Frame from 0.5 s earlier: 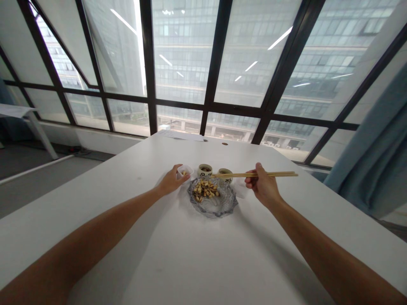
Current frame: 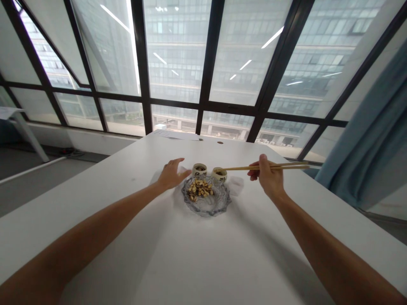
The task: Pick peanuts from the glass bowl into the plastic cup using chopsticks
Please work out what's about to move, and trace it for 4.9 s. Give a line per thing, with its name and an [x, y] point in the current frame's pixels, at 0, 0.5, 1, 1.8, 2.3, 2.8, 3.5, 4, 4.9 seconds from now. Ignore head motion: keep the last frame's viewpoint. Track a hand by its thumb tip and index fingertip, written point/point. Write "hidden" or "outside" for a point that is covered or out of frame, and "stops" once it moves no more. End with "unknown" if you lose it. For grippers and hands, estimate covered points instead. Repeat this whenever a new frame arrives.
pair of wooden chopsticks: [266, 167] [282, 163] [269, 165] [248, 178] [238, 184] [245, 183] [243, 204] [238, 213] [242, 183]
left hand: [190, 171]/[185, 161] [238, 188]/[240, 170] [237, 189]/[240, 168] [180, 169]/[176, 163] [180, 169]/[178, 166] [185, 173]/[178, 166] [185, 177]/[178, 166] [184, 177]/[179, 165] [201, 171]/[201, 160]
right hand: [260, 152]/[251, 167] [271, 149]/[266, 167] [259, 156]/[258, 169] [232, 170]/[230, 181] [222, 180]/[224, 190] [242, 172]/[237, 181] [235, 196]/[229, 202] [230, 213]/[223, 207] [233, 176]/[229, 179]

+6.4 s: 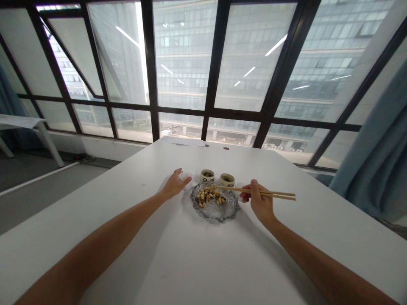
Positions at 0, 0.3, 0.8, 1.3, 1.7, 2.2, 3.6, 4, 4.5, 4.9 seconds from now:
pair of wooden chopsticks: [254, 192] [256, 197] [255, 196] [251, 189] [226, 176] [234, 195] [248, 197] [248, 198] [256, 194] [256, 185]
left hand: [190, 178]/[183, 169] [191, 181]/[182, 171] [192, 185]/[184, 174] [192, 188]/[188, 174] [192, 188]/[188, 173] [192, 188]/[187, 174] [192, 187]/[187, 175] [192, 187]/[186, 174] [191, 176]/[184, 167] [209, 177]/[206, 165]
right hand: [254, 180]/[243, 189] [258, 186]/[247, 193] [260, 187]/[248, 193] [251, 179]/[240, 185] [222, 166]/[216, 176] [224, 188]/[224, 201] [252, 186]/[243, 196] [249, 186]/[242, 196] [258, 182]/[247, 191] [257, 173]/[247, 180]

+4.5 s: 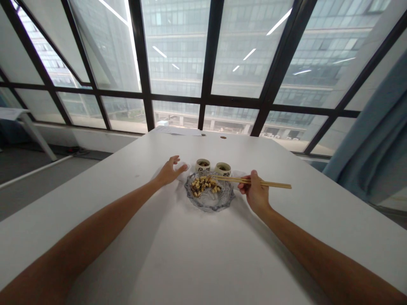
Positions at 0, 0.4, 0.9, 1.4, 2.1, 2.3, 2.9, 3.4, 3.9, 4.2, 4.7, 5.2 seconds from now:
pair of wooden chopsticks: [252, 181] [252, 172] [243, 163] [236, 176] [249, 188] [250, 188] [251, 188] [251, 186] [214, 163] [236, 171] [230, 181] [243, 180]
left hand: [186, 166]/[179, 156] [205, 166]/[202, 154] [205, 167]/[202, 155] [186, 162]/[182, 156] [187, 174]/[180, 164] stops
right hand: [254, 169]/[243, 179] [253, 160]/[243, 167] [239, 152]/[231, 162] [223, 171]/[225, 182] [253, 177]/[242, 186] [253, 176]/[242, 185] [252, 177]/[241, 185] [259, 173]/[247, 183] [206, 154]/[205, 164] [223, 164]/[224, 174] [216, 177]/[224, 187] [244, 168]/[236, 178]

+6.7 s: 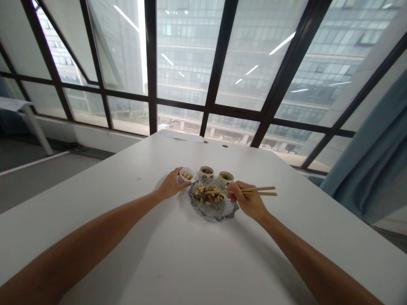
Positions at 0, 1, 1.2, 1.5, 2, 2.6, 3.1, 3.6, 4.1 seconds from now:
pair of wooden chopsticks: [240, 191] [244, 193] [242, 194] [249, 193] [265, 215] [252, 221] [255, 205] [257, 206] [270, 193]
left hand: [190, 182]/[185, 170] [189, 182]/[185, 169] [190, 182]/[185, 169] [190, 182]/[185, 170] [189, 181]/[183, 170] [189, 181]/[181, 169] [189, 182]/[182, 170] [188, 180]/[180, 168] [227, 181]/[223, 165]
right hand: [229, 183]/[227, 192] [229, 185]/[232, 198] [228, 186]/[230, 199] [234, 184]/[231, 197] [250, 204]/[241, 210] [244, 218]/[233, 215] [256, 195]/[244, 201] [255, 196]/[243, 202] [269, 183]/[258, 186]

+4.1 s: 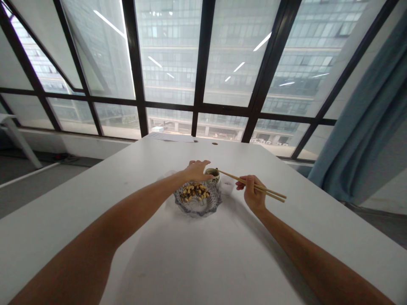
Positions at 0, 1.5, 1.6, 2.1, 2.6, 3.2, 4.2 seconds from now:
pair of wooden chopsticks: [251, 185] [237, 191] [237, 191] [234, 191] [235, 192] [235, 194] [213, 186]
left hand: [213, 178]/[210, 162] [184, 166]/[185, 162] [175, 168]/[173, 161] [175, 182]/[166, 170] [175, 184]/[170, 172] [175, 185]/[171, 172] [177, 185]/[173, 172]
right hand: [249, 175]/[240, 180] [224, 184]/[224, 195] [224, 184]/[224, 194] [237, 179]/[226, 189] [239, 182]/[228, 191] [234, 185]/[226, 191] [202, 178]/[203, 187]

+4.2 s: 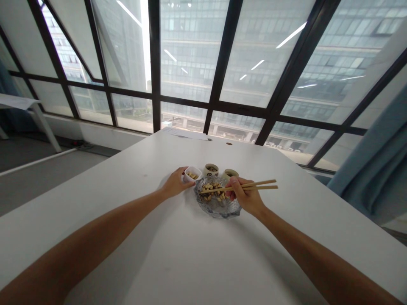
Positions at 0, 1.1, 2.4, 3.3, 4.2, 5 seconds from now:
pair of wooden chopsticks: [239, 188] [256, 196] [257, 196] [259, 175] [259, 189] [249, 189]
left hand: [194, 183]/[190, 169] [193, 182]/[189, 170] [192, 181]/[185, 167] [215, 175]/[213, 159] [210, 166]/[206, 160] [193, 173]/[186, 164]
right hand: [228, 179]/[226, 188] [262, 184]/[249, 193] [264, 182]/[253, 193] [259, 164]/[248, 171] [245, 180]/[242, 189] [236, 184]/[236, 192]

